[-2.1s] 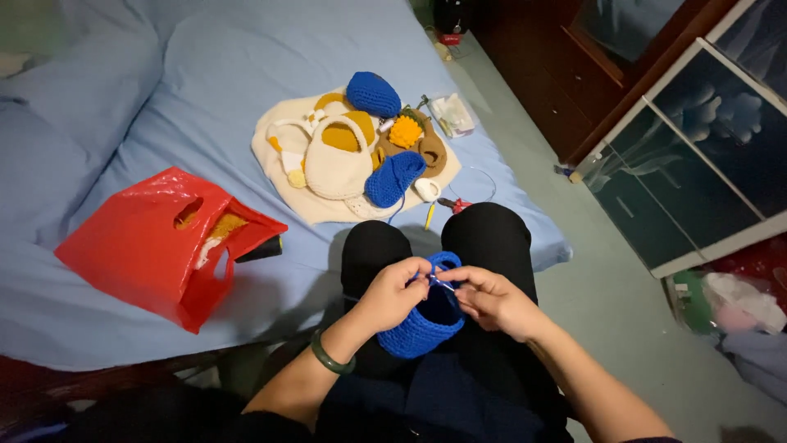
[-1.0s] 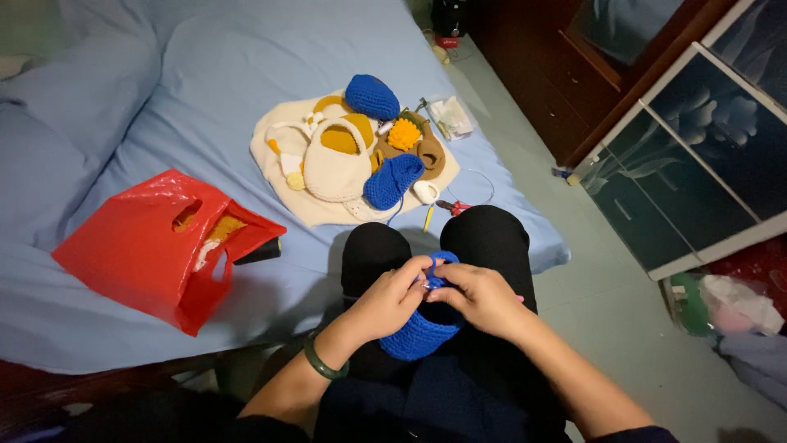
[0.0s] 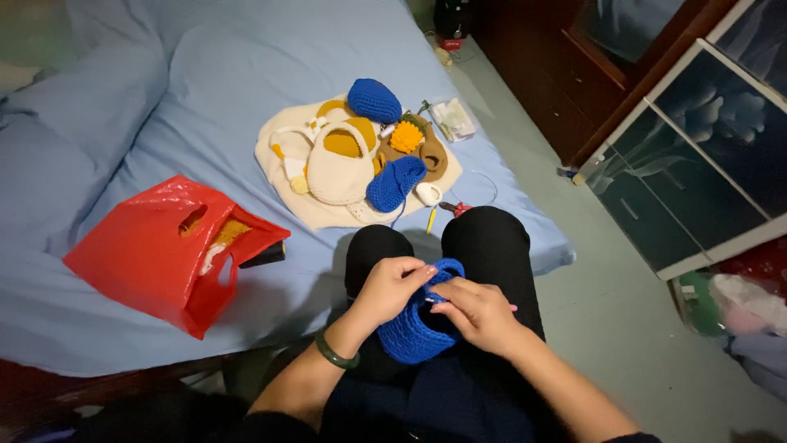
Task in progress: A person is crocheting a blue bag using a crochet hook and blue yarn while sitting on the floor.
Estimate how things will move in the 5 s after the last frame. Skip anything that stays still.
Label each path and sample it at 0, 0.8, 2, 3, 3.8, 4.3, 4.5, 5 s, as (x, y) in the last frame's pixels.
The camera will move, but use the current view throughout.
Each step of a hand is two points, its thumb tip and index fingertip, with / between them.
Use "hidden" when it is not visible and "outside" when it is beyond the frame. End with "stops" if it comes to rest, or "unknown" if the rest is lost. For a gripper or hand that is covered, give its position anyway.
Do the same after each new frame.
crochet hook with pink handle: (467, 302) (471, 315) (443, 307) (438, 319) (442, 305) (449, 307) (447, 309) (439, 311)
left hand: (435, 271)/(431, 282) (424, 294)/(430, 283) (422, 291)/(435, 274) (430, 287)/(433, 286) (411, 297)/(423, 259) (404, 299)/(421, 258) (404, 303)/(424, 257) (412, 292)/(419, 254)
right hand: (437, 307)/(428, 293) (443, 322)/(435, 316) (448, 317)/(433, 298) (434, 329)/(414, 312) (442, 311)/(430, 300) (444, 304)/(422, 299) (449, 307)/(426, 309) (445, 316)/(423, 303)

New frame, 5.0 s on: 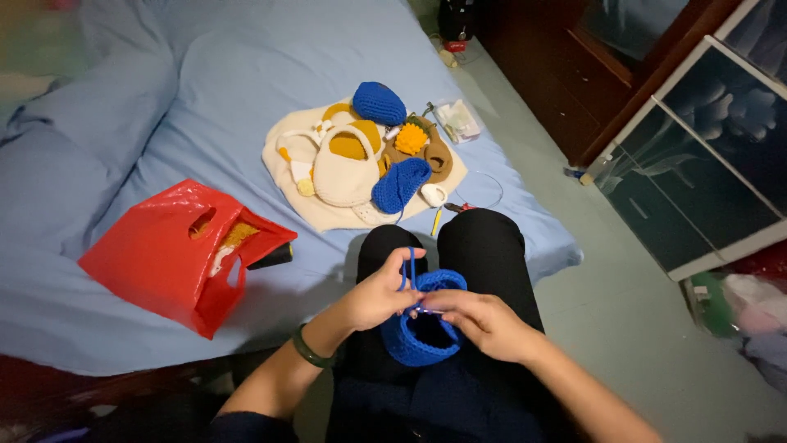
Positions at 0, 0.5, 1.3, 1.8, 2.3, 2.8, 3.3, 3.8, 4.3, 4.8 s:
crochet hook with pink handle: (443, 313) (447, 319) (441, 309) (438, 310) (439, 310) (442, 299) (437, 288) (433, 287) stops
left hand: (415, 294)/(423, 256) (417, 300)/(420, 255) (403, 292)/(415, 258) (412, 276)/(415, 240) (415, 284)/(422, 237) (424, 285)/(436, 257) (414, 288)/(415, 277) (411, 286)/(412, 274) (392, 300)/(374, 287) (406, 306)/(428, 286)
right hand: (449, 318)/(427, 305) (443, 326)/(422, 302) (432, 314)/(413, 301) (437, 315)/(416, 303) (440, 314)/(418, 302) (441, 303)/(420, 294) (438, 293)/(420, 282) (438, 293)/(418, 273) stops

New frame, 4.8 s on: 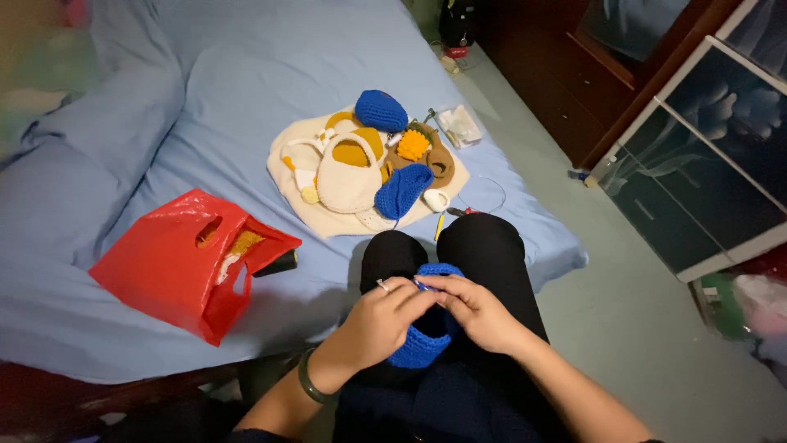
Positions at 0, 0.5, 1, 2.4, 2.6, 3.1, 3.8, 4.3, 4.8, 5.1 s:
blue crocheted bag: (422, 330) (416, 327) (415, 329) (417, 328) (417, 329) (419, 330) (413, 331) (413, 331) (406, 335) (405, 335)
crochet hook with pink handle: (434, 292) (436, 291) (444, 292) (438, 290) (442, 295) (446, 290) (472, 310) (461, 301) (469, 307) (469, 308)
left hand: (411, 310)/(432, 290) (428, 305)/(423, 283) (419, 294)/(426, 290) (423, 295)/(426, 293) (421, 298)/(420, 295) (416, 297)/(424, 290) (417, 287)/(425, 294) (403, 297)/(421, 283) (408, 298)/(421, 285) (404, 306)/(422, 288)
right hand: (441, 299)/(420, 281) (440, 296)/(422, 273) (444, 299)/(436, 273) (447, 293)/(428, 272) (443, 303)/(427, 275) (436, 300)/(429, 282) (435, 317)/(425, 300) (442, 305)/(436, 289) (443, 313)/(427, 298) (439, 313)/(425, 302)

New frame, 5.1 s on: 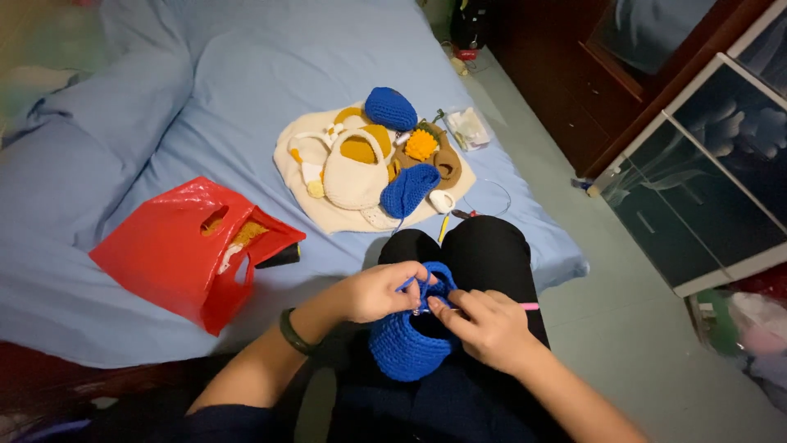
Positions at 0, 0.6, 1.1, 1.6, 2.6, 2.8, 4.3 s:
blue crocheted bag: (412, 332) (418, 330) (421, 329) (418, 327) (423, 337) (425, 337) (443, 349)
crochet hook with pink handle: (477, 308) (449, 296) (449, 293) (453, 288) (484, 303) (491, 304) (487, 325)
left hand: (412, 303)/(430, 286) (420, 293)/(434, 278) (420, 288)/(437, 276) (424, 277)/(432, 261) (439, 300)/(429, 303) (441, 305)/(434, 306) (461, 331)/(446, 329)
right hand: (447, 311)/(433, 299) (452, 304)/(438, 287) (450, 296)/(439, 291) (451, 295)/(446, 288) (472, 304)/(466, 298) (473, 301)/(472, 298) (483, 331)/(484, 334)

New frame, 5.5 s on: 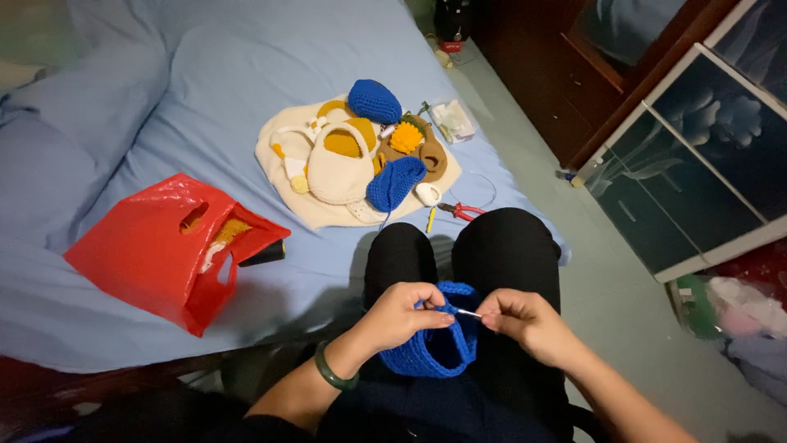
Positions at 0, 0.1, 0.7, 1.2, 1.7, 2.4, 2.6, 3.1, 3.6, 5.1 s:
blue crocheted bag: (429, 338) (429, 336) (426, 341) (431, 344) (429, 340) (429, 339) (430, 340) (427, 330) (425, 324) (422, 324)
crochet hook with pink handle: (482, 317) (480, 315) (514, 314) (482, 334) (478, 341) (472, 329) (472, 327) (464, 307) (457, 289) (467, 293)
left hand: (447, 319)/(446, 319) (446, 321)/(444, 319) (437, 329)/(435, 328) (444, 333)/(442, 327) (442, 328)/(440, 324) (442, 318)/(434, 325) (446, 321)/(437, 327) (427, 313)/(439, 308) (430, 289)/(433, 302) (425, 295)/(429, 308)
right hand: (488, 320)/(482, 326) (483, 320)/(479, 325) (480, 315)/(485, 320) (481, 332)/(462, 318) (477, 330)/(455, 306) (474, 333)/(455, 318) (477, 337)/(460, 315) (450, 326)/(456, 296) (446, 303)/(439, 284) (442, 301)/(448, 302)

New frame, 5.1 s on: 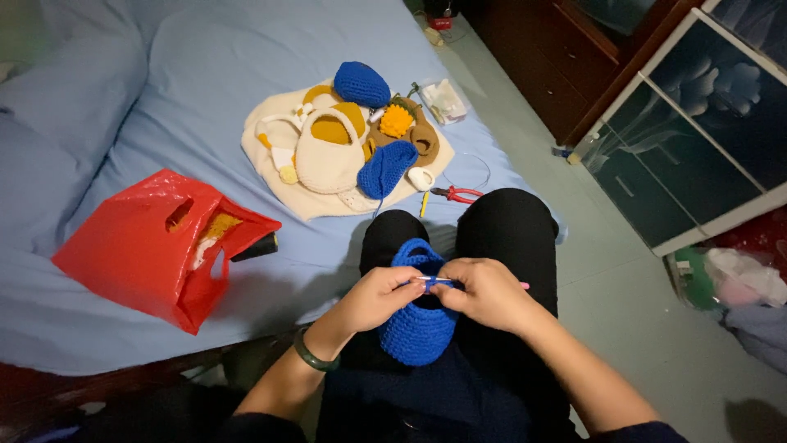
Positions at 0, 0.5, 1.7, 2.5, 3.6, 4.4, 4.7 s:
crochet hook with pink handle: (461, 282) (445, 270) (466, 270) (475, 279) (439, 293) (443, 262) (447, 268)
left hand: (419, 285)/(423, 298) (420, 283)/(425, 288) (421, 276)/(421, 273) (419, 291)/(416, 299) (399, 310)/(409, 298) (421, 289)/(415, 271) (430, 285)/(423, 273)
right hand: (437, 291)/(442, 291) (444, 277)/(448, 290) (438, 292)/(432, 253) (438, 287)/(425, 278) (431, 310)/(419, 292) (442, 278)/(445, 278) (442, 283)/(447, 286)

